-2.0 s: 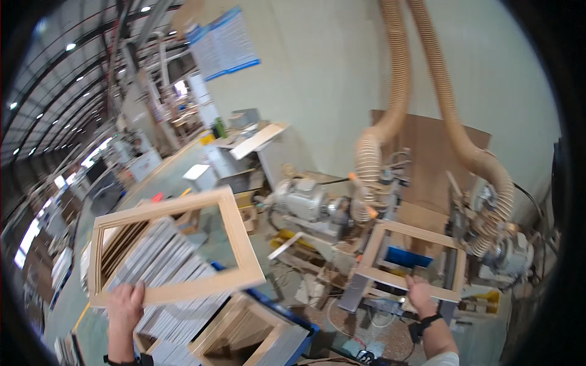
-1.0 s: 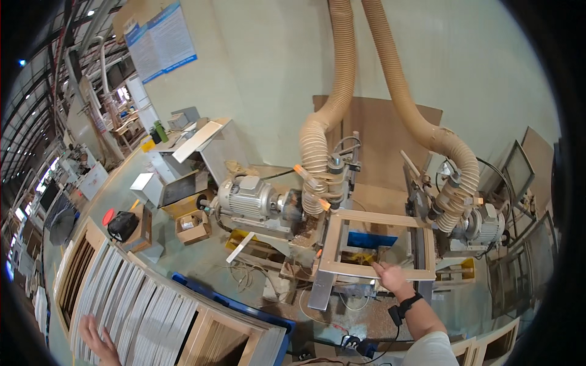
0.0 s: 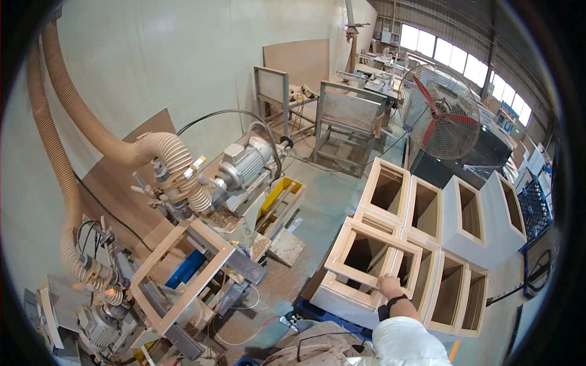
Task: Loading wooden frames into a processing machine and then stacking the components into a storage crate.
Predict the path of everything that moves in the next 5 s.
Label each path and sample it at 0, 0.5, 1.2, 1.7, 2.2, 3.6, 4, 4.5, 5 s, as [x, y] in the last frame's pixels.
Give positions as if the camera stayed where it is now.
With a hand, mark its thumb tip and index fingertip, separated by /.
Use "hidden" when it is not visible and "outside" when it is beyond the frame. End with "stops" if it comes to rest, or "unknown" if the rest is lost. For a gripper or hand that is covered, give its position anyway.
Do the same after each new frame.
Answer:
wooden frame: [374, 259] [294, 230] [174, 274] [181, 269] [177, 274] hidden hidden hidden hidden
wooden frame: hidden hidden hidden hidden [365, 258] [168, 282] [162, 285] [175, 277] [172, 279]
left hand: outside/[175, 361] [205, 296]/[192, 286] unknown
right hand: [377, 289]/[381, 281] [340, 258]/[338, 251] [201, 282]/[193, 281] [213, 281]/[195, 268] [363, 287]/[367, 278] [200, 292]/[191, 292] [192, 288]/[184, 288] [204, 283]/[196, 280] [324, 248]/[340, 244]

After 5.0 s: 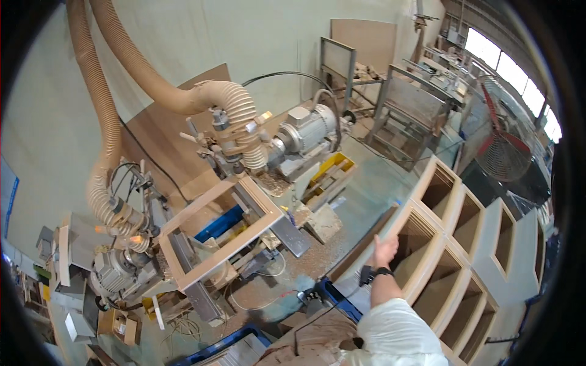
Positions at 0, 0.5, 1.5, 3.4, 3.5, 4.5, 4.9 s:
wooden frame: [221, 231] [214, 231] outside outside outside hidden hidden
wooden frame: [408, 247] [403, 222] [208, 236] [225, 340] [225, 350] outside outside
left hand: outside [237, 266]/[223, 256] outside [267, 365]/[258, 363] outside outside [209, 302]/[192, 295]
right hand: [379, 238]/[395, 239] [396, 228]/[398, 220] [261, 228]/[248, 225] [262, 245]/[248, 245] [261, 245]/[247, 243] unknown

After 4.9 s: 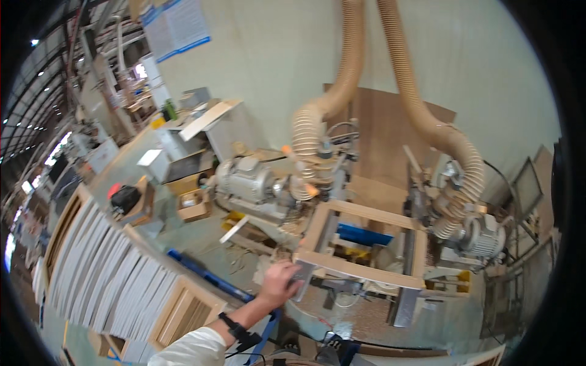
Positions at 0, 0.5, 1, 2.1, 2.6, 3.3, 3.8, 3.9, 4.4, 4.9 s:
wooden frame: [363, 243] [343, 278] [207, 328] [202, 318] [202, 318] [202, 318] hidden hidden hidden hidden
wooden frame: hidden [418, 262] [363, 240] [371, 244] [361, 240] [242, 322] [182, 324] stops
wooden frame: hidden hidden hidden outside [451, 355] [365, 244] stops
left hand: [298, 285]/[293, 268] [337, 319]/[335, 307] outside/[215, 360] [240, 323]/[227, 305] [353, 281]/[355, 263] [240, 365]/[234, 355] [204, 351]/[192, 347] [205, 348]/[192, 345] [203, 341]/[191, 323] [241, 316]/[239, 300]
right hand: [434, 364]/[430, 365] [420, 331]/[426, 320] [382, 280]/[376, 266] [411, 364]/outside [431, 357]/[442, 351] [378, 286]/[371, 270] [378, 275]/[373, 260] [377, 276]/[374, 260] outside [409, 365]/outside

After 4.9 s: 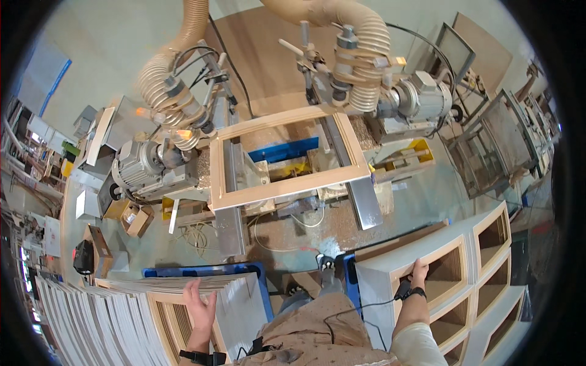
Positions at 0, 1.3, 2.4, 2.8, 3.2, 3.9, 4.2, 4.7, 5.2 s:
wooden frame: [287, 156] [279, 156] [173, 338] [173, 328] [163, 330] [163, 330] [163, 330] [163, 330] hidden
wooden frame: [430, 279] [311, 174] [288, 152] [286, 156] [283, 158] [289, 157] [289, 254] [206, 328] [188, 337]
wooden frame: hidden hidden hidden hidden [430, 274] [452, 204] [308, 177] [281, 157] [282, 155]
left hand: [213, 296]/[199, 281] [287, 199]/[282, 179] [227, 353]/[215, 355] [214, 352]/[198, 355] [210, 323]/[190, 318] [300, 204]/[290, 188] [302, 303]/[290, 285] [245, 361]/[228, 357] [216, 345]/[205, 350]
right hand: [417, 258]/[424, 261] [367, 220]/[346, 203] [324, 183]/[307, 171] [307, 190]/[293, 176] [436, 227]/[451, 226] [433, 249]/[448, 233] [348, 218]/[328, 209] [306, 185]/[289, 180] [323, 200]/[315, 175]

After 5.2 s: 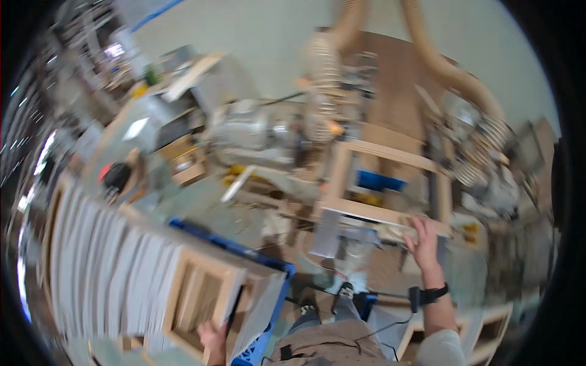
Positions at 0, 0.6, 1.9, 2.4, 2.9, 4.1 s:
wooden frame: [201, 307] hidden [186, 292] hidden hidden hidden
wooden frame: [386, 186] [387, 192] [217, 309] [200, 309] [194, 296] [201, 296]
wooden frame: hidden [433, 343] [390, 194] [390, 187] [385, 186] [378, 243]
left hand: [226, 325]/[211, 325] [283, 273]/[269, 253] [238, 353]/[229, 346] [230, 346]/[214, 342] [220, 327]/[205, 320] [362, 285]/[362, 274]
right hand: [408, 239]/[415, 216] [424, 324]/[426, 329] [404, 231]/[395, 220] [404, 224]/[396, 209] [406, 240]/[416, 217] [450, 292]/[454, 275]

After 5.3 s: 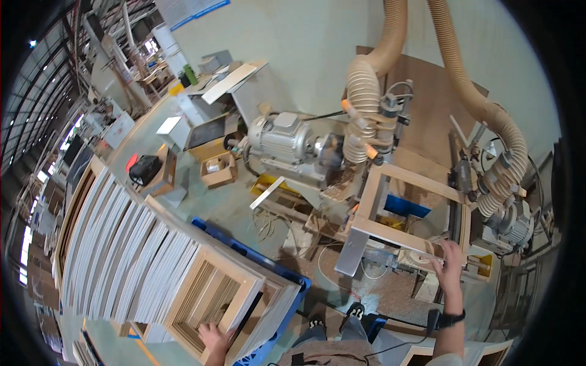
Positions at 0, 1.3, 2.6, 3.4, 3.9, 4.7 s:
wooden frame: [214, 302] [220, 292] hidden hidden hidden hidden
wooden frame: [412, 212] [398, 271] [215, 305] [216, 299] [217, 295] hidden
wooden frame: hidden [473, 263] [420, 215] [420, 215] [401, 259] [212, 303]
wooden frame: hidden hidden hidden [445, 360] [466, 252] [417, 211]
left hand: [233, 330]/[215, 322] [375, 312]/[376, 300] [237, 332]/[221, 328] [369, 268]/[379, 245] [386, 303]/[382, 289] [236, 342]/[222, 337]
right hand: [436, 262]/[445, 241] [458, 319]/[468, 301] [453, 267]/[464, 248] [434, 354]/[441, 356] [465, 311]/[469, 292] [431, 248]/[427, 234]

